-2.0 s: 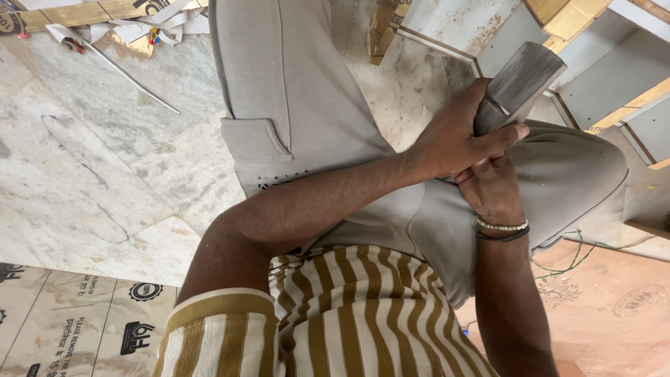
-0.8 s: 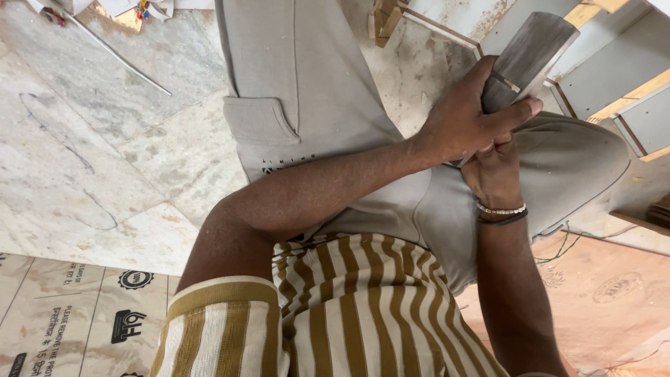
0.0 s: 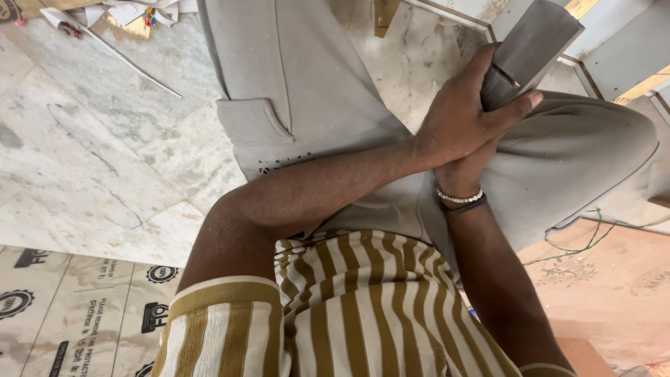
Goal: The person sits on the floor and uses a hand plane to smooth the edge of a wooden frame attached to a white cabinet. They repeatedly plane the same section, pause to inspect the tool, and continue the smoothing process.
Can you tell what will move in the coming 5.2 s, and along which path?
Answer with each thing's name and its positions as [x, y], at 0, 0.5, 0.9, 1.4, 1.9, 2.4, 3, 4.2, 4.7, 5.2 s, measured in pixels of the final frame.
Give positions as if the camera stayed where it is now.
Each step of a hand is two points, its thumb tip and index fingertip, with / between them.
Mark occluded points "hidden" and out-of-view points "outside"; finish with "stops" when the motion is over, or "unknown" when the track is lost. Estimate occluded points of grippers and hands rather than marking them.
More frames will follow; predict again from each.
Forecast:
metal hand plane with red handles: [513, 78] [521, 77] [518, 73] [519, 73] [515, 70] [503, 62] [506, 62] [494, 53] [487, 77] [486, 76]
left hand: [536, 101]/[507, 51] [544, 103]/[522, 50] [541, 100]/[515, 44] [542, 101]/[512, 45] [534, 97]/[504, 46] [529, 87]/[504, 41] [531, 86]/[508, 38] [525, 73]/[503, 39] [519, 96]/[504, 52] [517, 95]/[495, 50]
right hand: [500, 115]/[486, 82] [484, 116]/[481, 85] [488, 113]/[479, 83] [495, 109]/[485, 79] [512, 104]/[486, 76] [519, 109]/[489, 82] [518, 104]/[491, 75] [500, 108]/[483, 84] [490, 112]/[467, 99] [477, 112]/[458, 101]

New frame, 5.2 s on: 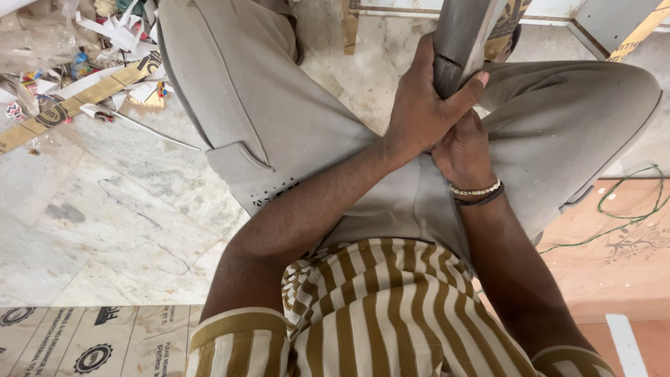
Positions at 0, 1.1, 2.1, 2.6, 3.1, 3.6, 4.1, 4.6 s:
metal hand plane with red handles: [455, 65] [419, 79] [421, 77] [442, 77] [441, 77] [429, 74] [453, 74] [471, 73]
left hand: [482, 79]/[452, 40] [440, 68]/[429, 66] [442, 68]/[429, 71] [478, 89]/[451, 48] [470, 81]/[455, 64] [450, 68]/[440, 68] [489, 87]/[450, 50] [467, 48]/[465, 58]
right hand: [462, 101]/[440, 94] [453, 102]/[425, 93] [442, 108]/[422, 104] [445, 117]/[427, 110] [447, 113]/[434, 107] [449, 104]/[426, 96] [460, 109]/[437, 93] [474, 96]/[442, 106]

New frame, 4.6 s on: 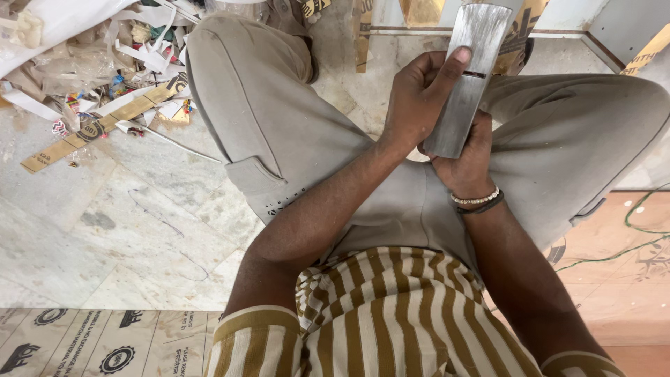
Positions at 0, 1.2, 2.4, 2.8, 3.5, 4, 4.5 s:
metal hand plane with red handles: [467, 82] [446, 68] [451, 65] [451, 59] [451, 59] [451, 57] [455, 55]
left hand: [460, 59]/[460, 68] [474, 87]/[454, 60] [474, 82]/[453, 45] [476, 80]/[449, 39] stops
right hand: [472, 103]/[440, 114] [460, 105]/[441, 114] [461, 108]/[440, 106] [467, 104]/[442, 84] [465, 106]/[444, 92] stops

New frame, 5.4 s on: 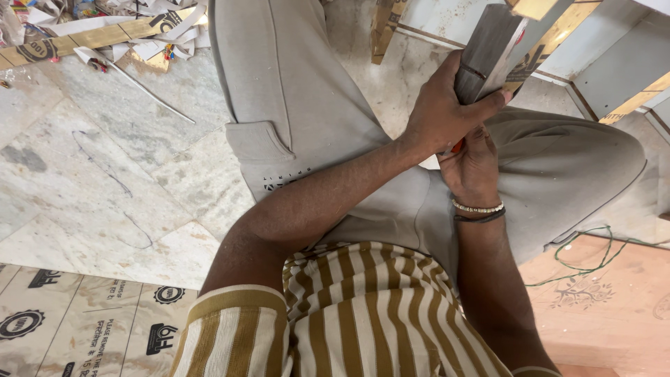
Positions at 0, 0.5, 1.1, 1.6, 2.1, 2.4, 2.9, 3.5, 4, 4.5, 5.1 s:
left hand: [506, 98]/[480, 57] [504, 98]/[480, 57] [504, 96]/[480, 57] [504, 97]/[479, 58] [502, 93]/[478, 63] [504, 93]/[478, 64] [503, 94]/[478, 62] [512, 102]/[487, 63] [510, 106]/[481, 59] [505, 103]/[479, 70] [501, 98]/[476, 74]
right hand: [480, 124]/[458, 106] [481, 124]/[459, 107] [483, 124]/[459, 110] [479, 120]/[458, 103] [478, 124]/[464, 116] [477, 120]/[463, 109] [479, 127]/[463, 118] [487, 124]/[461, 105] [485, 123]/[459, 106] [477, 126]/[454, 112] [476, 129]/[455, 126]

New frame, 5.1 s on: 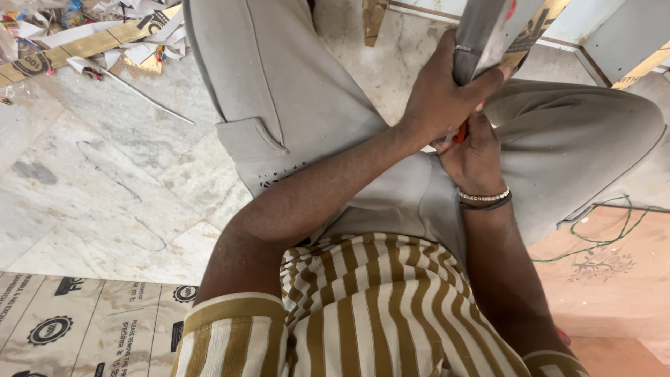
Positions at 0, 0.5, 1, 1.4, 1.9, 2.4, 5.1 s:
metal hand plane with red handles: [476, 57] [491, 67] [487, 70] [453, 80] [465, 107] [462, 123] outside
left hand: [503, 73]/[476, 48] [516, 88]/[483, 44] [511, 92]/[478, 44] [499, 98]/[478, 66] [473, 99]/[473, 71] [471, 101]/[472, 101] unknown
right hand: [480, 107]/[457, 106] [484, 112]/[461, 89] [476, 106]/[455, 83] [453, 112]/[433, 115] [444, 144]/[444, 119] [461, 150]/[446, 123] outside/[663, 111]

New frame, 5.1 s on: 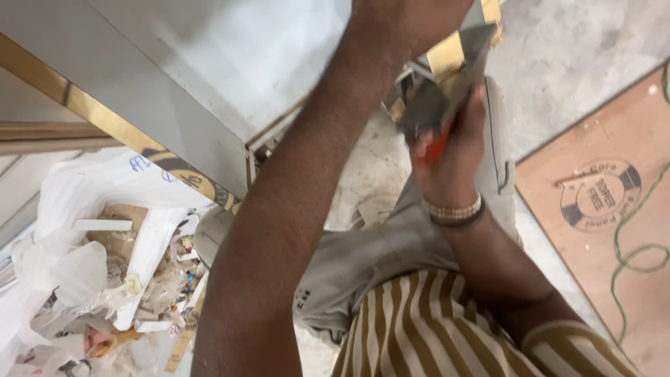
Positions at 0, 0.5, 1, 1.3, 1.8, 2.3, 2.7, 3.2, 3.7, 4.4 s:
metal hand plane with red handles: [448, 89] [434, 120] [443, 77] [417, 101] [400, 135] [398, 64] [376, 145] [324, 194] [317, 201] [334, 190]
right hand: [484, 96]/[428, 103] [473, 110]/[413, 113] [479, 76]/[435, 74] [418, 107]/[393, 116] [409, 56]/[384, 36] [418, 43]/[395, 16] [389, 140]/[379, 109] [346, 228]/[345, 195] [343, 226]/[346, 221] [364, 198]/[354, 204]

